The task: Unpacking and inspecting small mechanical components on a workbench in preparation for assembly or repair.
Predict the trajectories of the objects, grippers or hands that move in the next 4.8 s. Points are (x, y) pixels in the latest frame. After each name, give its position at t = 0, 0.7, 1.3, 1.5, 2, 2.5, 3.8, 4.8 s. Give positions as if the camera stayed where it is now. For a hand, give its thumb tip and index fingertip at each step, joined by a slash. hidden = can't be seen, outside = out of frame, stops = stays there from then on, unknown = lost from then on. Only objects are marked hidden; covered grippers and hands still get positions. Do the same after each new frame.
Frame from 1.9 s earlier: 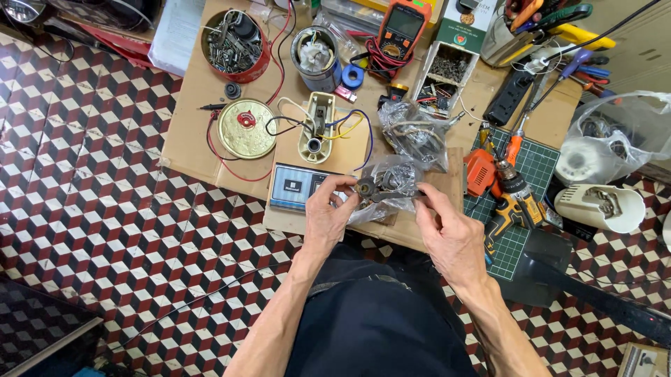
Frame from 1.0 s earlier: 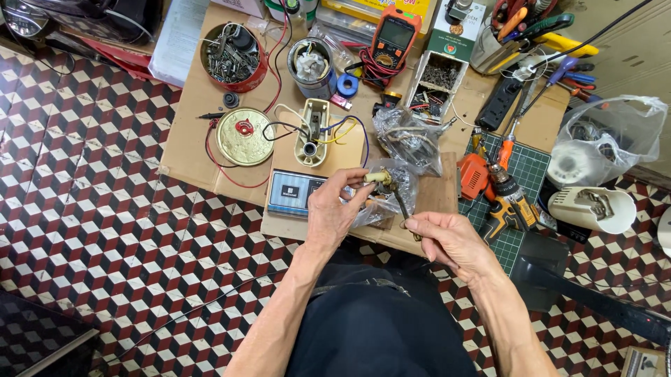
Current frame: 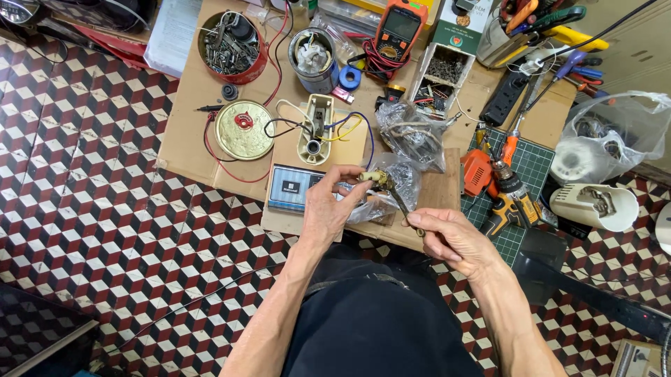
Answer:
left hand: (369, 187)/(360, 170) (374, 182)/(366, 166) (371, 188)/(362, 171) (363, 191)/(351, 172) (367, 199)/(358, 173) (367, 203)/(353, 178) (373, 201)/(353, 182) (377, 194)/(366, 170)
right hand: (416, 216)/(414, 225) (427, 203)/(418, 218) (425, 199)/(417, 209) (415, 199)/(408, 202) (406, 212)/(407, 200) (408, 209)/(408, 197) (413, 208)/(415, 196) (429, 199)/(430, 189)

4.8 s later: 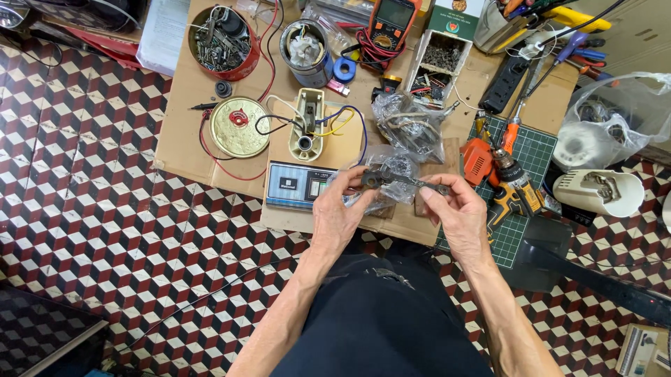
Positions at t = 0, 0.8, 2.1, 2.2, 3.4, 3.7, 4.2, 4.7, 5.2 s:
dark metal link arm with yellowish plastic pivot: (401, 180) (393, 185) (390, 188) (390, 188) (391, 184) (388, 186) (399, 187) (400, 180) (398, 180)
left hand: (373, 190)/(361, 166) (376, 198)/(369, 182) (373, 193)/(374, 171) (373, 193)/(374, 172) (366, 186)/(368, 179) (372, 193)/(370, 175) (383, 194)/(373, 162) (389, 187)/(371, 157) (384, 188)/(371, 166)
right hand: (427, 193)/(427, 183) (426, 188)/(424, 191) (419, 196)/(417, 198) (420, 196)/(417, 198) (415, 204)/(418, 198) (414, 209)/(419, 201) (423, 209)/(427, 197) (425, 204)/(427, 189) (425, 199)/(425, 189)

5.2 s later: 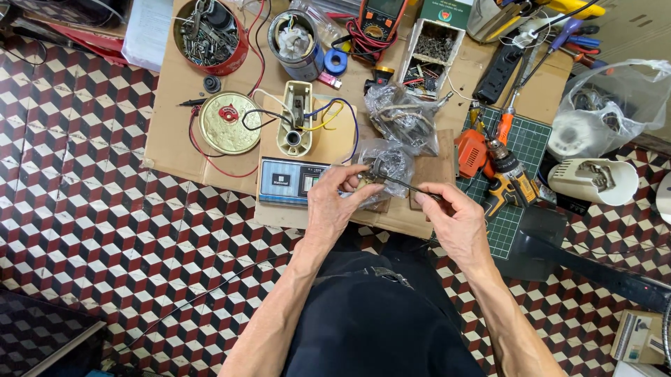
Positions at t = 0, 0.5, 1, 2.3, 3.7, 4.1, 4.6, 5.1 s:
dark metal link arm with yellowish plastic pivot: (392, 180) (373, 195) (332, 203) (382, 190) (373, 182) (374, 179) (373, 174) (374, 172)
clear plastic bag with round metal motor housing: (385, 167) (385, 167) (387, 172) (404, 178) (399, 180) (391, 180) (392, 185) (397, 186)
left hand: (377, 189)/(364, 166) (360, 203)/(343, 184) (327, 223)/(306, 203) (390, 201)/(376, 183) (369, 193)/(361, 175) (368, 191)/(361, 175) (365, 186)/(357, 170) (363, 182)/(355, 168)
right hand: (420, 199)/(419, 188) (399, 210)/(394, 200) (382, 193)/(368, 195) (424, 168)/(437, 140) (409, 195)/(414, 158) (398, 197)/(407, 152) (407, 202)/(405, 158) (414, 207)/(413, 163)

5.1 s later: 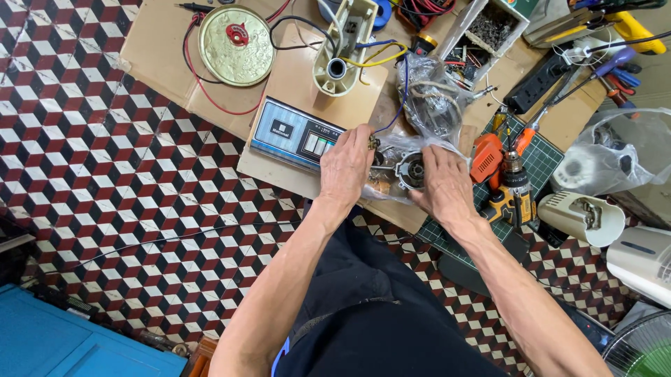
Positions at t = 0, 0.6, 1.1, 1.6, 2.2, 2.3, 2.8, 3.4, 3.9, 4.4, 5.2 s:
dark metal link arm with yellowish plastic pivot: (379, 148) (388, 147) (386, 148) (383, 147) (401, 160) (400, 153) (402, 143) (414, 118) stops
clear plastic bag with round metal motor housing: (405, 168) (418, 159) (419, 162) (422, 161) (424, 159) (422, 159) (427, 154) (430, 153) (432, 158) (429, 159) (436, 157)
left hand: (371, 153)/(368, 133) (377, 156)/(371, 130) (376, 159)/(368, 135) (372, 158)/(360, 133) (395, 175)/(394, 156) (388, 170)/(386, 152) (381, 167)/(385, 149) (396, 166)/(404, 133) (403, 158)/(406, 158) (396, 156)/(400, 155) (406, 153)/(408, 143)
right hand: (413, 196)/(427, 147) (422, 178)/(452, 132) (421, 184)/(451, 131) (421, 183)/(450, 130) (425, 173)/(457, 136) (426, 171)/(454, 139) (429, 167)/(467, 133) (433, 153)/(471, 132) (438, 153)/(488, 133) (441, 153)/(491, 134) (445, 156)/(499, 138)

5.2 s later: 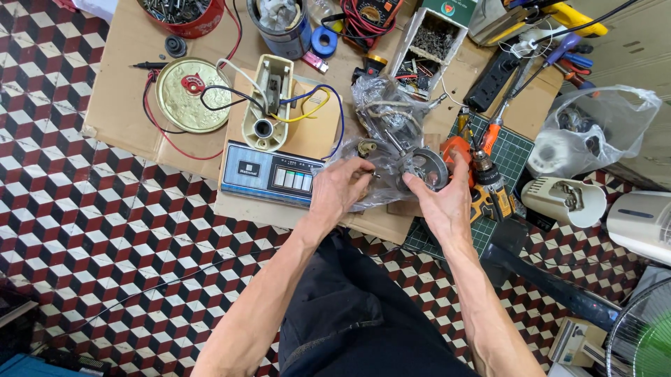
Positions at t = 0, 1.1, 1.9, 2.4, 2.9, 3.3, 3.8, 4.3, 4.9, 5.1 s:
clear plastic bag with round metal motor housing: (404, 174) (384, 181) (396, 175) stops
silver link arm with dark round gear: hidden hidden (379, 208) (365, 211) (399, 236) (405, 232) (400, 219) (396, 211) (388, 224) (384, 228)
left hand: (370, 180)/(370, 169) (352, 183)/(348, 172) (369, 183)/(368, 172) (371, 189)/(363, 181) (408, 210)/(396, 200) (409, 210)/(397, 200) (397, 194)/(393, 183) (384, 179)/(388, 185) stops
right hand: (406, 178)/(456, 150) (427, 201)/(431, 188) unknown

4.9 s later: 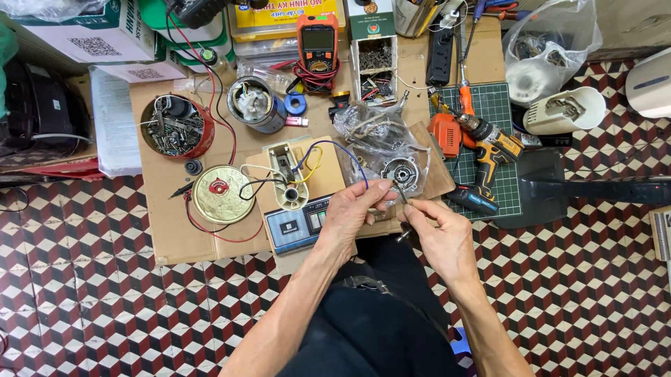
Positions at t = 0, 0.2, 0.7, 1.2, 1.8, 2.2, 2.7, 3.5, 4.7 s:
silver link arm with dark round gear: (405, 215) (403, 220) (407, 224) (399, 224) (407, 239) (429, 224) (422, 192) (404, 171) (401, 178)
beige fan base with button panel and wires: (298, 196) (298, 196) (298, 196) (298, 196) (298, 196) (303, 190) (304, 192) (318, 189) (318, 189)
left hand: (383, 184)/(390, 189) (384, 184)/(391, 189) (385, 186)/(392, 195) (383, 194)/(385, 195) (392, 209)/(393, 211) (386, 178)/(389, 161) (366, 180)/(360, 187) (415, 200)/(382, 178) (388, 195)/(392, 194)
right hand: (408, 211)/(405, 206) (409, 211)/(400, 208) (407, 214)/(397, 211) (400, 214)/(391, 216) (407, 230)/(398, 236) (431, 214)/(421, 217) (422, 183)/(415, 188) (407, 159)/(397, 161) (412, 164)/(408, 163)

